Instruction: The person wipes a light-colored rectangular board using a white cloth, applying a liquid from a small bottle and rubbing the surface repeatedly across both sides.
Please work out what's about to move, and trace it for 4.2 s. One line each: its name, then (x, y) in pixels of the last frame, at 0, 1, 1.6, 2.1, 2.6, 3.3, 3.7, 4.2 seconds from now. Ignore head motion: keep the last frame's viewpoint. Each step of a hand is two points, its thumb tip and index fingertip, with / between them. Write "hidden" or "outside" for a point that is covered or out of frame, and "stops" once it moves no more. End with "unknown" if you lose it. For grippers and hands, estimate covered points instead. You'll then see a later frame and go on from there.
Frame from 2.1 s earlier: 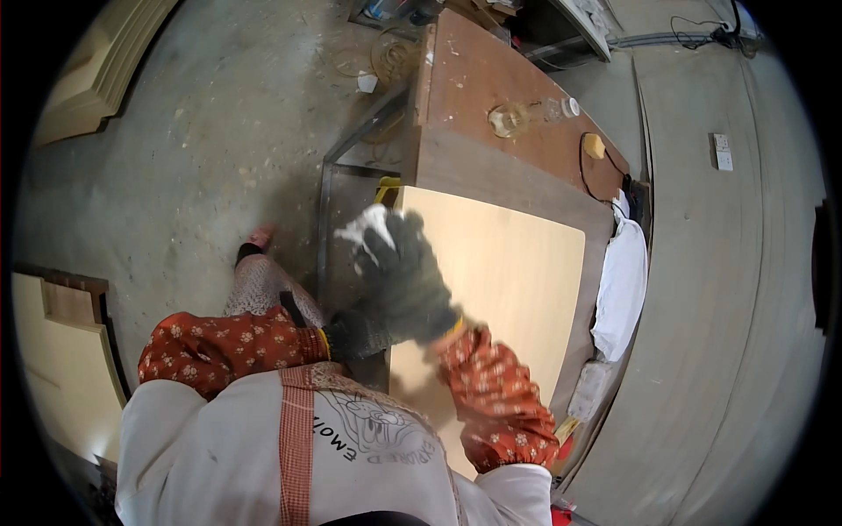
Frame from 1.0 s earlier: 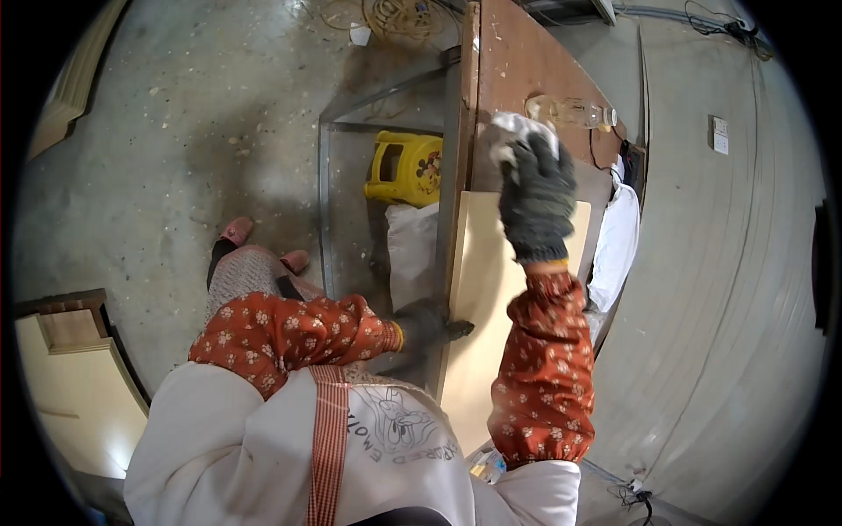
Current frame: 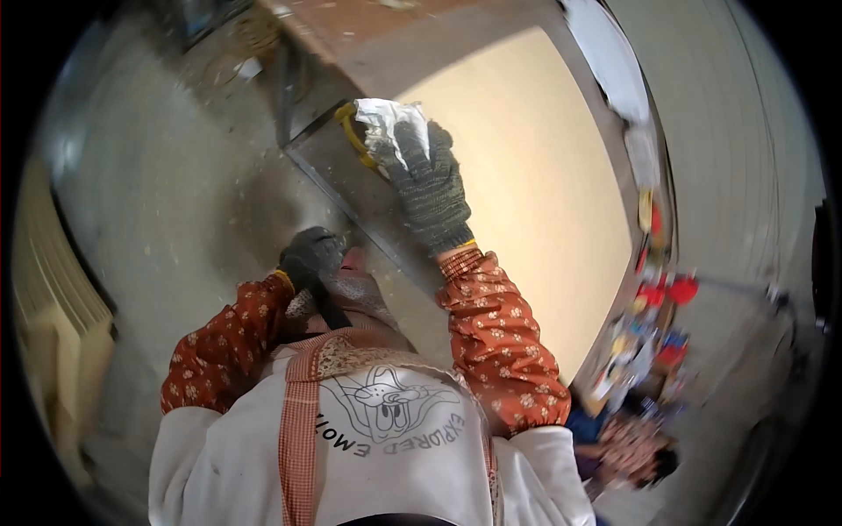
white cloth: (391, 126) (432, 224) (492, 268) (559, 369) (545, 376) (557, 296) (518, 198) (536, 218)
small clear bottle of yellowish liquid: outside outside outside outside outside outside outside (554, 174)
left hand: (333, 253)/(339, 243) (379, 100)/(391, 78) (444, 165)/(479, 146) (466, 187)/(496, 181) (467, 181)/(492, 173) outside outside (513, 158)/(561, 167)
right hand: (398, 179)/(389, 153) (421, 232)/(436, 216) (464, 267)/(497, 263) (540, 365)/(559, 366) (546, 372)/(543, 382) (552, 296)/(558, 304) (524, 212)/(535, 199) (553, 215)/(555, 208)

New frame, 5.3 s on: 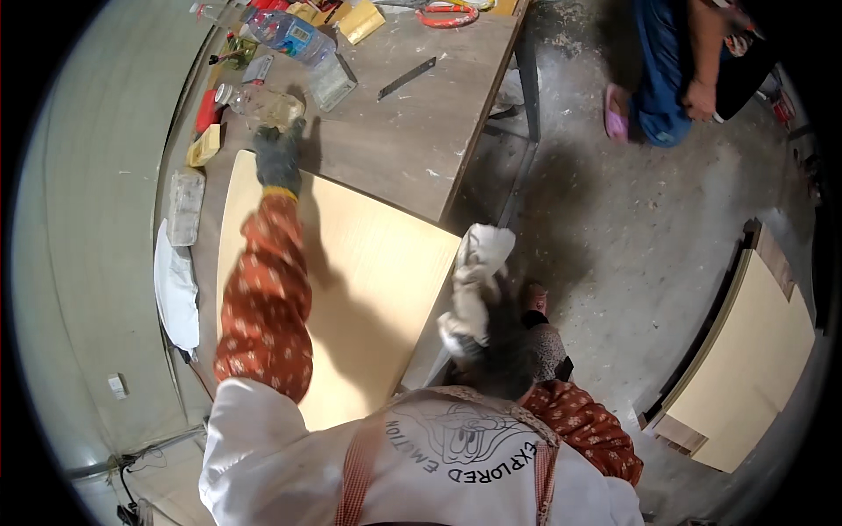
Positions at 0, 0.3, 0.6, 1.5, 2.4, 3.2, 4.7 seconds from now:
white cloth: (475, 279) (449, 270) (479, 158) (473, 127) (310, 283) (253, 187) (339, 339)
small clear bottle of yellowish liquid: (263, 105) (367, 15) stops
left hand: (308, 119)/(294, 117) (370, 206)/(375, 192) (377, 198)/(380, 184) (320, 236)/(310, 224) (314, 381)/(299, 380) (344, 391)/(326, 395) (406, 440)/(404, 444)
right hand: (463, 315)/(486, 274) (444, 296)/(435, 255) (445, 198)/(477, 157) (469, 186)/(455, 149) (314, 280)/(287, 276) (268, 201)/(262, 202) (355, 343)/(341, 350)

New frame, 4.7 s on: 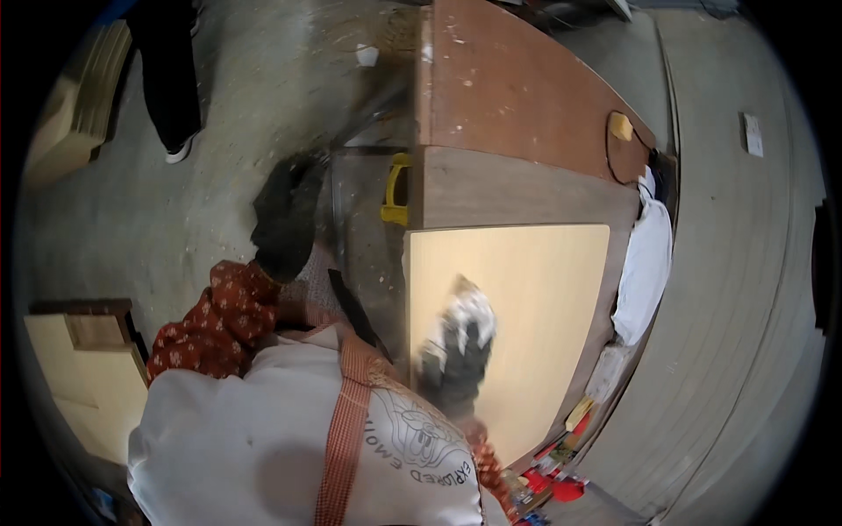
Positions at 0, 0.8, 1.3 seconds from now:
white cloth: (466, 316) (562, 496) (485, 523)
left hand: (315, 191)/(315, 170) (365, 310)/(405, 318) (395, 342)/(433, 358)
right hand: (443, 343)/(459, 317) (538, 487)/(565, 492) (390, 515)/(421, 514)

